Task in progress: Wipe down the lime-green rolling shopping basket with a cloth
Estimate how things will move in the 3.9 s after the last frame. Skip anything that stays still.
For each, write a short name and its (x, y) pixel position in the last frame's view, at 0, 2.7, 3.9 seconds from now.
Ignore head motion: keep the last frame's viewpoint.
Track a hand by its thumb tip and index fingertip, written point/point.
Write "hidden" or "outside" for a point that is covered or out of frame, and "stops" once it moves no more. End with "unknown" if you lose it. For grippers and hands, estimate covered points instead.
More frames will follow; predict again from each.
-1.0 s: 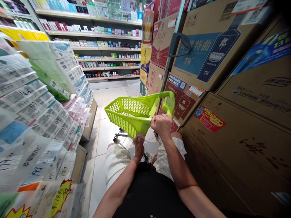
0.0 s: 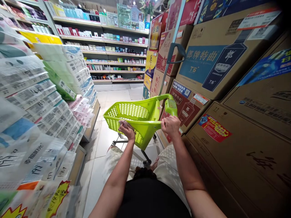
pinkish-grey cleaning cloth: (123, 124) hidden (116, 123)
right hand: (162, 120)/(164, 124) (147, 122)/(151, 123) (146, 122)/(149, 123)

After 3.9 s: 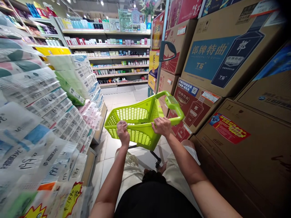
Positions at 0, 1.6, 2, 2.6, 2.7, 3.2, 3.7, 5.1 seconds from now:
pinkish-grey cleaning cloth: (122, 125) hidden (117, 147) (108, 136) (111, 134) (123, 141) (118, 140) (112, 133)
right hand: (152, 123)/(155, 124) (160, 116)/(164, 119) (161, 115)/(165, 119) (135, 130)/(136, 131) (137, 130)/(138, 132) (138, 132)/(139, 133) (136, 135)/(137, 138) (142, 134)/(144, 138)

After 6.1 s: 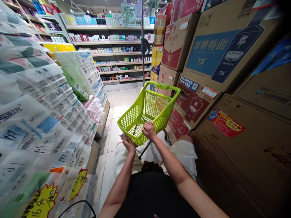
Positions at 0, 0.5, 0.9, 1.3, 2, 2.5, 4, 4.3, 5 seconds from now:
pinkish-grey cleaning cloth: (124, 137) (128, 140) (131, 142) (131, 141) (125, 133) (120, 131) (128, 121) (132, 133) (132, 129)
right hand: (142, 128)/(143, 131) (143, 127)/(144, 131) (143, 127)/(144, 131) (143, 127)/(144, 131) (149, 130)/(152, 132) (145, 128)/(146, 131) (141, 133)/(145, 135) (147, 132)/(152, 134) (148, 131)/(153, 135)

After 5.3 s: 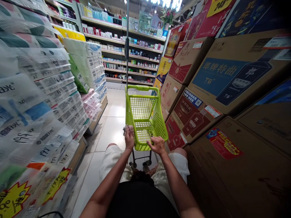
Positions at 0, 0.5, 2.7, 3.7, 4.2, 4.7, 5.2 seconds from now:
pinkish-grey cleaning cloth: (128, 130) hidden hidden (136, 120) (138, 123) (128, 116) (115, 106)
right hand: (148, 140)/(152, 145) (151, 141)/(155, 146) (152, 140)/(156, 145) (149, 145)/(151, 150) (158, 143)/(160, 148) (146, 140)/(151, 140) (147, 141)/(152, 142)

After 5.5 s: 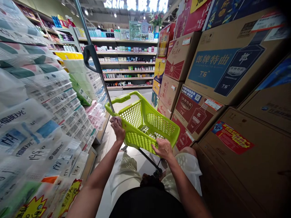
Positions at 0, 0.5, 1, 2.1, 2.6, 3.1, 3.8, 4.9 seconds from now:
lime-green rolling shopping basket: (144, 125) (145, 125) (144, 126) (148, 122) hidden hidden (150, 119) (146, 119)
pinkish-grey cleaning cloth: (115, 121) (123, 125) (125, 128) (153, 144) (149, 137) (144, 129) (137, 127) (126, 121)
left hand: (122, 126)/(119, 119) (123, 129)/(124, 123) (130, 135)/(131, 128) (154, 149)/(159, 146) (149, 143)/(152, 142) (145, 137)/(147, 136) (138, 131)/(141, 130) (129, 124)/(129, 121)
right hand: (153, 144)/(157, 145) (153, 145)/(158, 145) (170, 136)/(165, 138) (178, 136)/(164, 141) unknown

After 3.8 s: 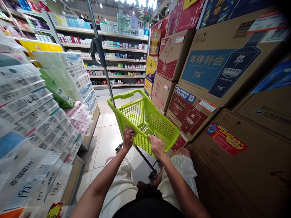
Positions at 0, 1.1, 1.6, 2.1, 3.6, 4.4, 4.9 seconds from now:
lime-green rolling shopping basket: (144, 122) (140, 123) (137, 125) (136, 128) hidden (143, 130) (142, 130)
pinkish-grey cleaning cloth: (130, 131) (117, 124) (113, 131) (106, 138) (127, 128) (100, 121) (100, 128)
left hand: (131, 135)/(134, 133) (120, 128)/(120, 125) (117, 134)/(117, 131) (109, 138)/(108, 137) (129, 138)/(136, 134) (106, 129)/(109, 126) (111, 134)/(112, 126)
right hand: (151, 136)/(146, 137) (143, 144)/(143, 137) (150, 137)/(149, 136) (152, 137)/(151, 138) unknown

